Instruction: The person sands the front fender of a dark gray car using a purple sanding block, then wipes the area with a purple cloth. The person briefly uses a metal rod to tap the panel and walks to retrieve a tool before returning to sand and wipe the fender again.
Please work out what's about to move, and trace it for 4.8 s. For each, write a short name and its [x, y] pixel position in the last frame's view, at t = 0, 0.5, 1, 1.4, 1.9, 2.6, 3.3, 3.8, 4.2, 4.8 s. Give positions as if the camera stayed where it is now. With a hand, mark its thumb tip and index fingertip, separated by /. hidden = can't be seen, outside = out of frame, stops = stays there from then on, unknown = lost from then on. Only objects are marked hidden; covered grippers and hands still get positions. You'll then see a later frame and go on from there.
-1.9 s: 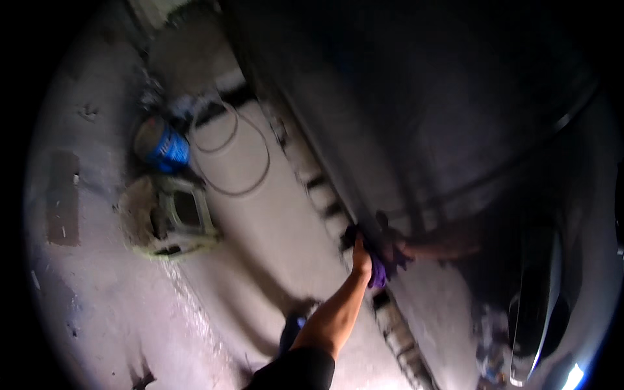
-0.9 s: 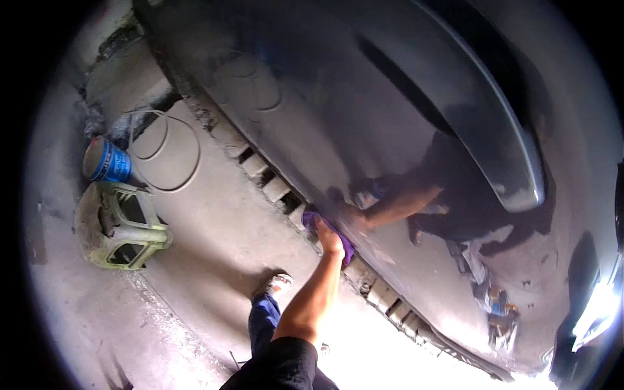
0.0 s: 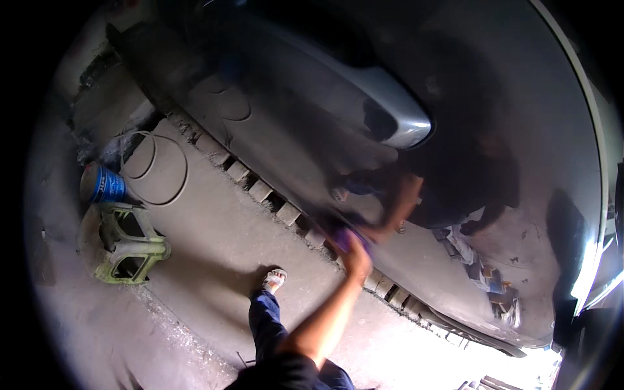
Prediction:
purple cloth: [349, 244] [237, 136] [333, 199] [336, 201] [285, 164] [437, 258] [452, 264] [438, 278] [354, 229] [369, 250]
left hand: [351, 231]/[326, 229] [225, 121]/[244, 116] [343, 182]/[324, 177] [370, 200]/[325, 183] [312, 175]/[301, 166] [418, 274]/[430, 277] [422, 265]/[438, 277] [415, 277]/[424, 287] [342, 231]/[347, 236] [356, 253]/[365, 255]
right hand: outside/[374, 387] outside outside outside outside [277, 367]/[279, 363] [250, 333]/[251, 328] [234, 324]/[234, 320] [232, 326]/[234, 322] [241, 319]/[241, 314]

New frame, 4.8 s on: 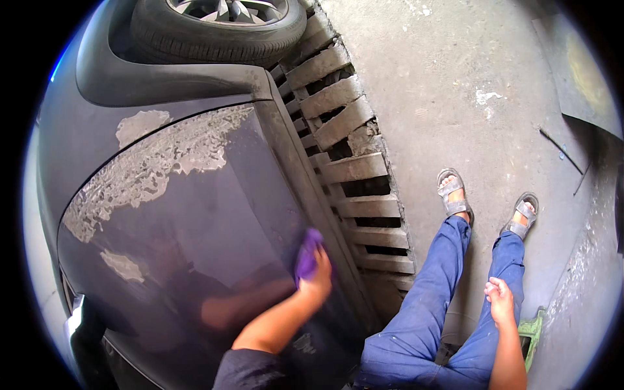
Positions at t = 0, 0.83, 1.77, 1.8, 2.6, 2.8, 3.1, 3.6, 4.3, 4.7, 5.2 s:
purple cloth: [309, 258] [275, 230] [274, 196] [265, 181] [278, 180] [257, 144] [234, 131] [100, 228] [100, 264] [133, 252] [222, 231]
left hand: [324, 264]/[320, 245] [292, 240]/[296, 221] [307, 235]/[304, 216] [302, 216]/[295, 194] [293, 190]/[296, 172] [269, 150]/[276, 131] [243, 134]/[244, 108] [111, 203]/[87, 194] [115, 247]/[88, 240] [162, 243]/[134, 223] [242, 233]/[235, 208]
right hand: [491, 289]/[491, 280] [501, 279]/[499, 273] [498, 282]/[496, 275] [498, 280]/[496, 272] [483, 283]/[482, 278] [483, 281]/[482, 275] [490, 275]/[488, 269] [499, 268]/[495, 263] [499, 260]/[495, 254] [500, 263]/[498, 257] [498, 273]/[496, 266]

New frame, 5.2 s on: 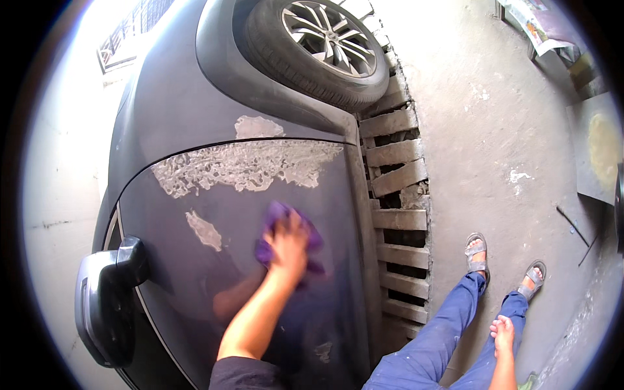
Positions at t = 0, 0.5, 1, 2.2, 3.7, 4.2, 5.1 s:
purple cloth: [287, 239] [345, 257] [331, 160] [356, 176] [435, 262] [550, 110] outside
left hand: [303, 245]/[304, 223] [349, 267]/[352, 253] [344, 177]/[343, 164] [362, 176]/[362, 160] [430, 263]/[433, 246] [457, 173]/[454, 166] [383, 73]/[383, 80]
right hand: [499, 321]/[499, 317] [497, 322]/[496, 318] [495, 324]/[495, 319] [504, 306]/[504, 302] [478, 268]/[488, 250] [537, 77]/[546, 81] [556, 59]/[568, 75]

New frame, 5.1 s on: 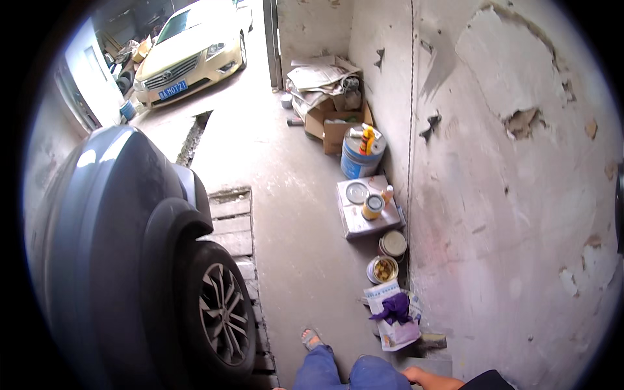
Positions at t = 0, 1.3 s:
left hand: outside/[284, 388] [203, 181]/[203, 182]
right hand: [396, 375]/[400, 376] [322, 155]/[322, 161]

